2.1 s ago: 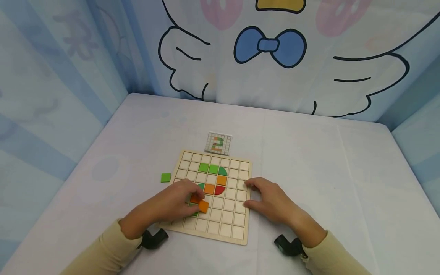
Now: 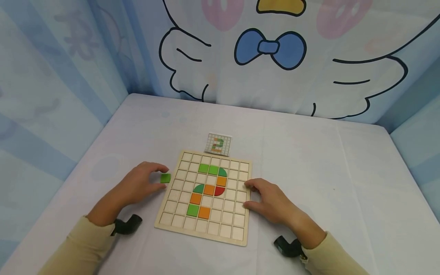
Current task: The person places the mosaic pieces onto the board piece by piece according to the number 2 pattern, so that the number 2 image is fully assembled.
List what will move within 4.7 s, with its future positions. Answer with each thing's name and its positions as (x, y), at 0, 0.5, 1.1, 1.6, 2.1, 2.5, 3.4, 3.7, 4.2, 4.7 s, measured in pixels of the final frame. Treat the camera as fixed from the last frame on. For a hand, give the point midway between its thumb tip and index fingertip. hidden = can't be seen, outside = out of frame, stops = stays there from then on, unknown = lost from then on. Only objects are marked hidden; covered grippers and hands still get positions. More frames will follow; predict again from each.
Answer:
green square mosaic tile: (166, 178) (165, 178) (166, 177) (165, 176) (176, 179) (193, 192) (212, 209) (213, 211) (215, 213) (216, 215)
left hand: (170, 178) (167, 177) (166, 176) (166, 176) (176, 179) (193, 192) (212, 207) (213, 210) (214, 211) (216, 213)

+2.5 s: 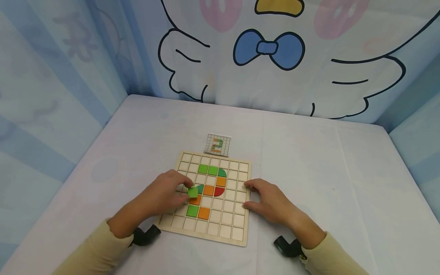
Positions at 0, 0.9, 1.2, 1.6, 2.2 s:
green square mosaic tile: (193, 192) (212, 209) (213, 212) (214, 214) (216, 216)
left hand: (193, 192) (212, 208) (213, 211) (214, 212) (216, 213)

